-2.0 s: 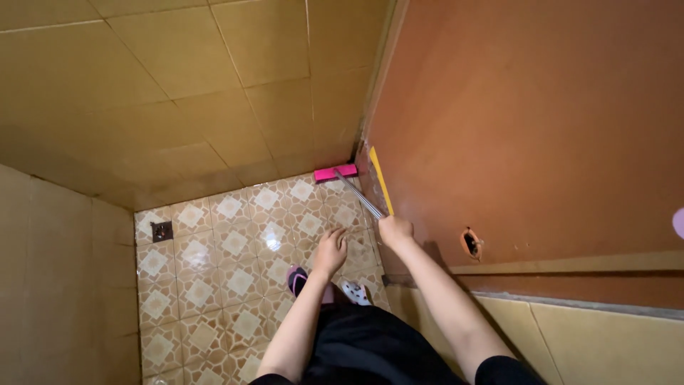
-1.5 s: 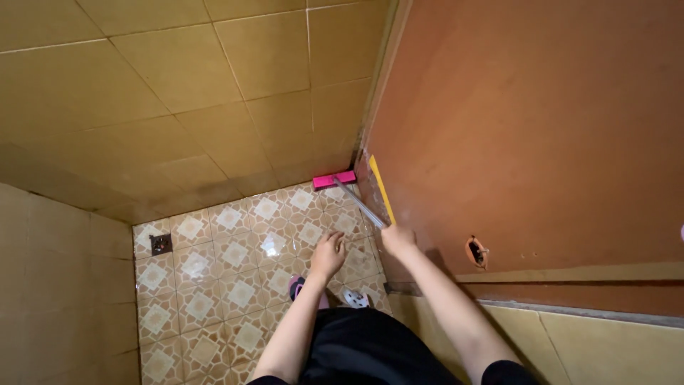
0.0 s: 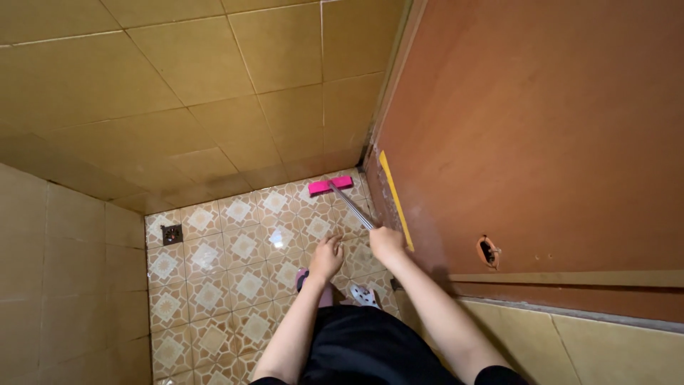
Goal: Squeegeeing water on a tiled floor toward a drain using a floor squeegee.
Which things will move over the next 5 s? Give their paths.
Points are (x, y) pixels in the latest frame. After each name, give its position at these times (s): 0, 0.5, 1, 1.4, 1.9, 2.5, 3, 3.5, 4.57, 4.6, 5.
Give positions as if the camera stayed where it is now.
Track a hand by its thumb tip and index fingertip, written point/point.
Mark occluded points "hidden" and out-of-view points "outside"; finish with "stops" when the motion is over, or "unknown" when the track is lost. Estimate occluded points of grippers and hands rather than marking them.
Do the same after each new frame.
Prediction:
pink floor squeegee with metal handle: (331, 186) (327, 178) (318, 179) (320, 184) (325, 183) (337, 178) (313, 187) (305, 188) (339, 184) stops
right hand: (376, 235)/(378, 239) (381, 234)/(379, 237) (364, 230)/(361, 224) (363, 247)/(353, 235) (370, 238)/(373, 229) (383, 229)/(385, 226) (368, 231)/(370, 232) (366, 235)/(367, 235) (390, 234)/(396, 235) (390, 234)/(396, 236) (386, 238)/(388, 236)

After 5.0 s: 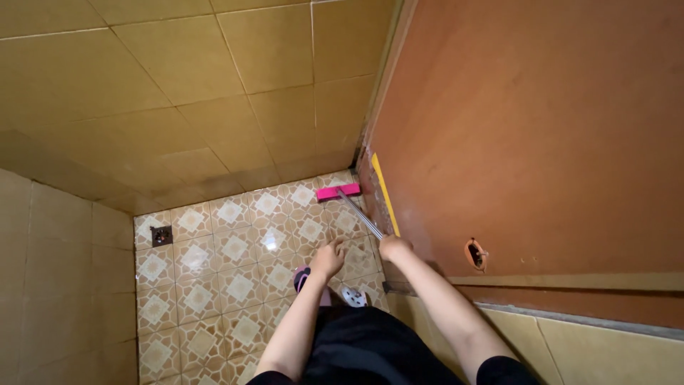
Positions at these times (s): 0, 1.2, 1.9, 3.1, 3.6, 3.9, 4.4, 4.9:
pink floor squeegee with metal handle: (339, 191) (333, 176) (328, 182) (333, 193) (317, 195) (305, 191) (294, 192) (294, 188)
left hand: (345, 247)/(342, 237) (335, 230)/(334, 223) (326, 217)/(328, 211) (336, 251)/(333, 240) (318, 251)/(317, 238) (300, 246)/(302, 237) (272, 248)/(274, 237) (275, 250)/(277, 241)
right hand: (386, 244)/(387, 242) (355, 224)/(355, 226) (343, 224)/(339, 223) (347, 235)/(341, 231) (332, 233)/(328, 230) (320, 231)/(315, 227) (299, 232)/(295, 227) (299, 235)/(299, 229)

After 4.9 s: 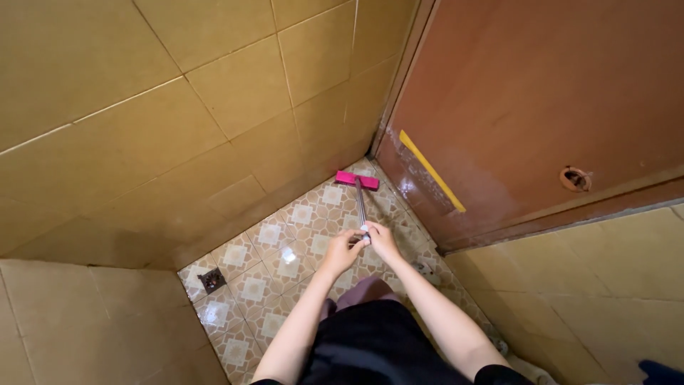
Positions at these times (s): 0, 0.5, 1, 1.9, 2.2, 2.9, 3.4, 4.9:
pink floor squeegee with metal handle: (357, 181) (366, 179) (377, 176) (363, 167) (352, 171) (331, 180) (311, 191) (351, 168)
left hand: (368, 241)/(365, 233) (380, 238)/(376, 229) (392, 229)/(386, 221) (371, 220)/(365, 213) (353, 224)/(349, 216) (307, 240)/(307, 233) (284, 244)/(285, 237) (316, 227)/(317, 221)
right hand: (370, 224)/(365, 220) (382, 227)/(374, 220) (389, 232)/(384, 214) (370, 226)/(365, 204) (354, 229)/(350, 207) (311, 239)/(314, 221) (290, 244)/(291, 229) (318, 229)/(320, 217)

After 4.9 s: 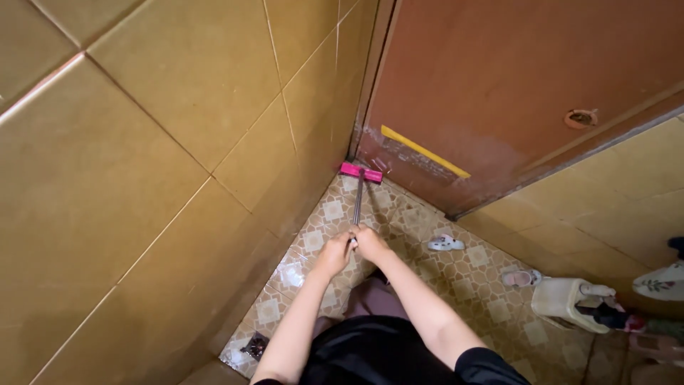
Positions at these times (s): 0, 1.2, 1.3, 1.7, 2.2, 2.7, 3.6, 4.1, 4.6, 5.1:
pink floor squeegee with metal handle: (361, 173) (359, 176) (361, 173) (363, 170) (358, 190) (364, 174) (354, 191) (338, 210) stops
left hand: (356, 244)/(353, 237) (349, 250)/(347, 243) (351, 247)/(349, 238) (351, 238)/(349, 230) (341, 246)/(341, 237) (360, 247)/(359, 239) (340, 256)/(338, 248) (320, 274)/(318, 265) (323, 270)/(322, 261) (327, 263)/(326, 255)
right hand: (353, 243)/(350, 231) (345, 248)/(343, 238) (348, 245)/(344, 235) (346, 237)/(344, 230) (338, 244)/(337, 237) (355, 245)/(348, 236) (336, 253)/(333, 246) (316, 270)/(310, 261) (321, 265)/(319, 258) (324, 260)/(322, 253)

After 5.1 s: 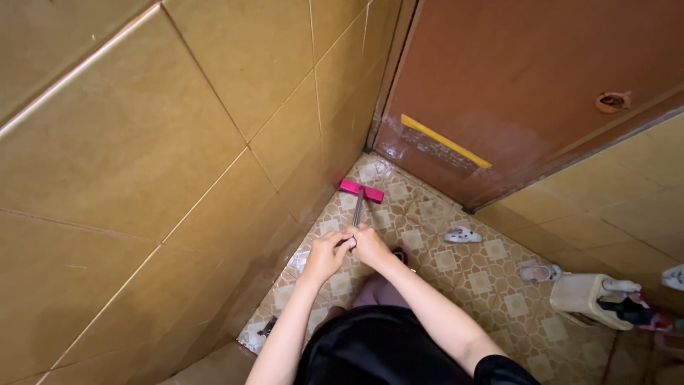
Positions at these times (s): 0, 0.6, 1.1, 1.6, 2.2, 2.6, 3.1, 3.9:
pink floor squeegee with metal handle: (361, 191) (356, 195) (356, 196) (360, 192) (375, 177) (381, 163) (382, 160) (360, 197)
left hand: (352, 243)/(350, 235) (339, 253)/(338, 246) (338, 257)/(336, 249) (345, 249)/(343, 242) (362, 255)/(361, 247) (373, 235)/(371, 228) (374, 220)/(372, 213) (349, 249)/(350, 241)
right hand: (347, 241)/(345, 235) (335, 250)/(333, 242) (334, 253)/(331, 243) (340, 245)/(339, 239) (358, 251)/(354, 243) (367, 233)/(364, 225) (366, 219)/(362, 212) (349, 245)/(348, 239)

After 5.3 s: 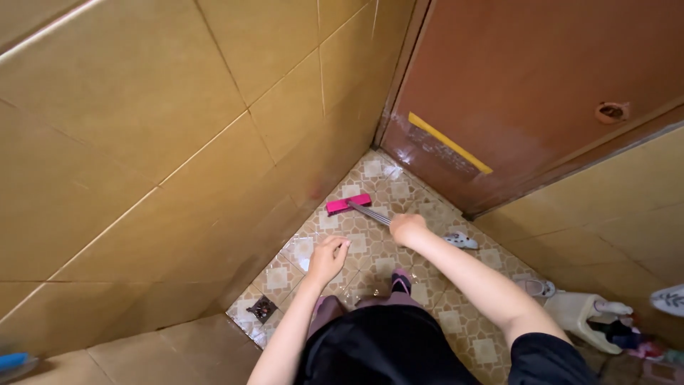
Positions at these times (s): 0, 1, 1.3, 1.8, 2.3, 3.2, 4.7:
pink floor squeegee with metal handle: (349, 204) (360, 200) (361, 200) (366, 199) (366, 205) (363, 236) (381, 225)
left hand: (348, 243)/(348, 241) (395, 225)/(393, 224) (394, 226)/(391, 226) (404, 231)/(402, 231) (401, 241)/(399, 241) (409, 315)/(406, 311) (447, 287)/(442, 285)
right hand: (399, 232)/(400, 227) (425, 222)/(425, 222) (427, 218)/(428, 219) (424, 220)/(423, 220) (420, 229)/(420, 229) (421, 273)/(421, 270) (455, 243)/(462, 244)

